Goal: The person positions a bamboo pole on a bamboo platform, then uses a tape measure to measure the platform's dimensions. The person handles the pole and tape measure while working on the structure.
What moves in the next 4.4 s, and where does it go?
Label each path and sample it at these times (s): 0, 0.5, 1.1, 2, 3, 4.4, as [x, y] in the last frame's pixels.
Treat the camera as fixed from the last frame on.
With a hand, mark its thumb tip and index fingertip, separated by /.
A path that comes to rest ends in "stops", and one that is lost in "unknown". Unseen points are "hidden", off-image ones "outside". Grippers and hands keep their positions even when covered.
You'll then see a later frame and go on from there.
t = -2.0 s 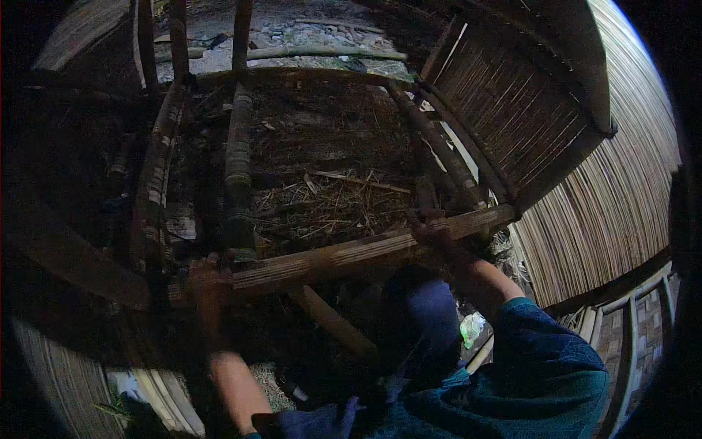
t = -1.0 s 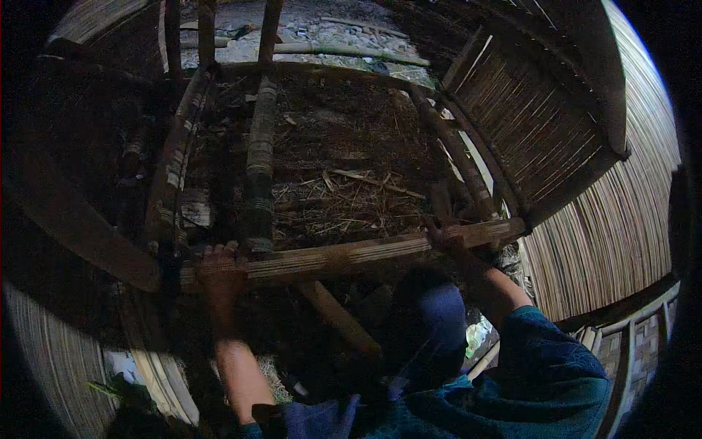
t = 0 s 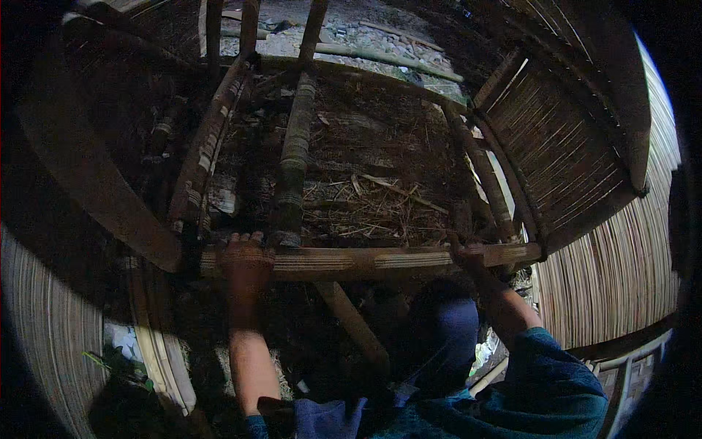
small thin stick (cigarette-like): hidden hidden hidden [269, 347] [616, 113] [619, 143]
left hand: [269, 253]/[258, 236] [265, 247]/[261, 229] [263, 251]/[254, 231] [282, 313]/[256, 317] [611, 107]/[602, 106] [620, 124]/[624, 117]
right hand: [449, 244]/[452, 231] [448, 246]/[453, 230] [443, 248]/[449, 230] [484, 306]/[486, 298] [606, 347]/[593, 368] [621, 248]/[617, 254]

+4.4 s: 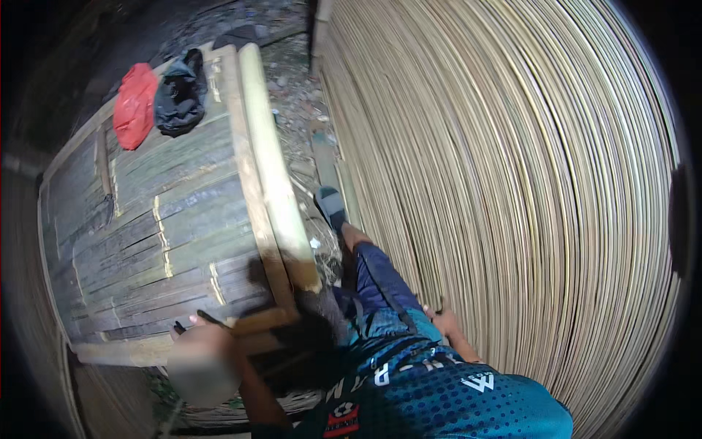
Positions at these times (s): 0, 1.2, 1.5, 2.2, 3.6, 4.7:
small thin stick (cigarette-like): [208, 318] hidden hidden hidden [209, 62] outside
left hand: [190, 314]/[171, 328] [291, 68]/[287, 68] [253, 17]/[245, 19] [206, 64]/[199, 83] [196, 65]/[209, 68] outside
right hand: [425, 308]/[444, 299] [376, 99]/[380, 110] [361, 57]/[366, 63] [302, 5]/[306, 9] [153, 17]/[156, 16] [115, 47]/[116, 52]

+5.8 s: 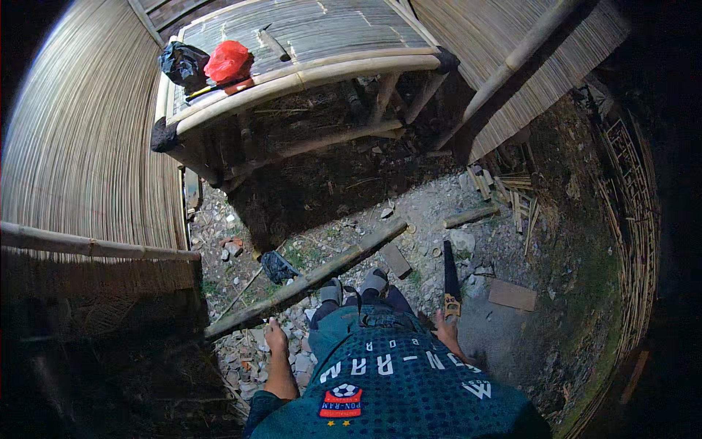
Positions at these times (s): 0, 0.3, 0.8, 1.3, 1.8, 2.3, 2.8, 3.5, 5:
small thin stick (cigarette-like): [271, 323] [272, 329] [280, 336] [275, 324] [274, 323] [274, 324] [272, 323] [286, 327] hidden
left hand: [272, 318]/[278, 324] [272, 326]/[277, 333] [279, 329]/[284, 336] [276, 320]/[282, 328] [274, 317]/[279, 324] [273, 322]/[281, 330] [273, 320]/[271, 328] [290, 320]/[283, 328] unknown
right hand: [440, 310]/[458, 312] [442, 304]/[457, 304] [440, 308]/[452, 310] [438, 316]/[451, 320] [436, 318]/[448, 323] [437, 310]/[453, 316] [440, 309]/[455, 313] [460, 271]/[461, 281] [361, 60]/[373, 52]

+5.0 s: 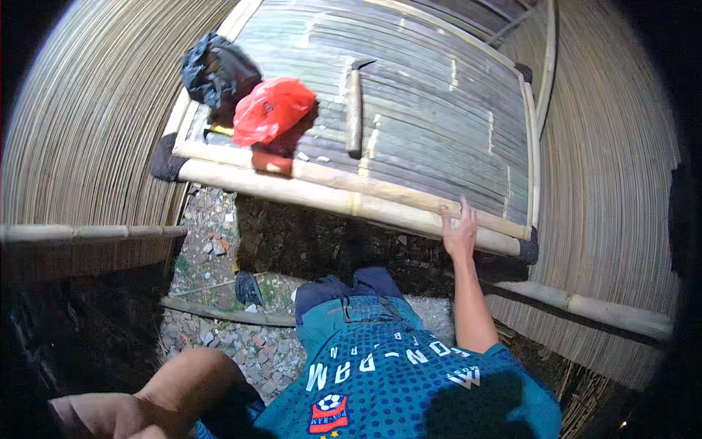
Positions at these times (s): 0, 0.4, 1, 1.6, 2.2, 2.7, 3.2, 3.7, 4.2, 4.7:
right hand: [442, 208]/[464, 197] [444, 209]/[463, 199] [466, 201]/[483, 195] [470, 191]/[488, 189] [468, 197]/[486, 192] [464, 196]/[483, 192] stops

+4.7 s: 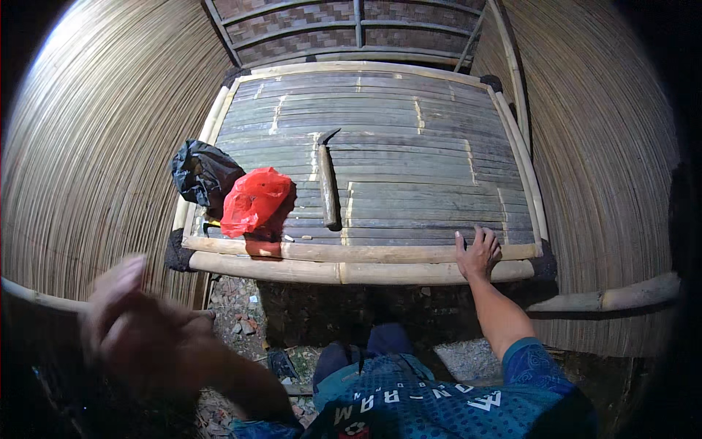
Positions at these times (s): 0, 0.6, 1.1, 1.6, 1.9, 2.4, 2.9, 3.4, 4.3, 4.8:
left hand: [145, 307]/[138, 279] [323, 238]/[318, 241] [322, 240]/[318, 242] [325, 241]/[320, 243] [323, 240]/[319, 243] [320, 242]/[316, 243] [321, 240]/[316, 242] [322, 241]/[318, 244] [318, 240]/[314, 241] [303, 237]/[301, 230]

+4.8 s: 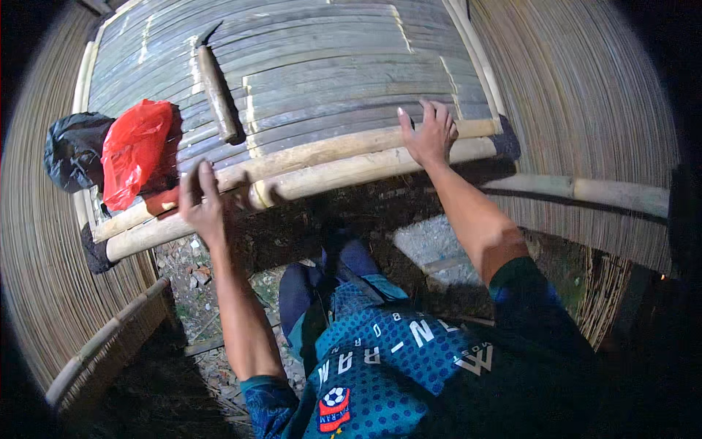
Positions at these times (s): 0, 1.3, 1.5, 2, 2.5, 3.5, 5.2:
left hand: [198, 170]/[193, 162] [109, 272]/[86, 189] [209, 166]/[199, 147] [249, 167]/[243, 166] [243, 140]/[211, 138] [155, 147]/[105, 177] [210, 197]/[197, 194]

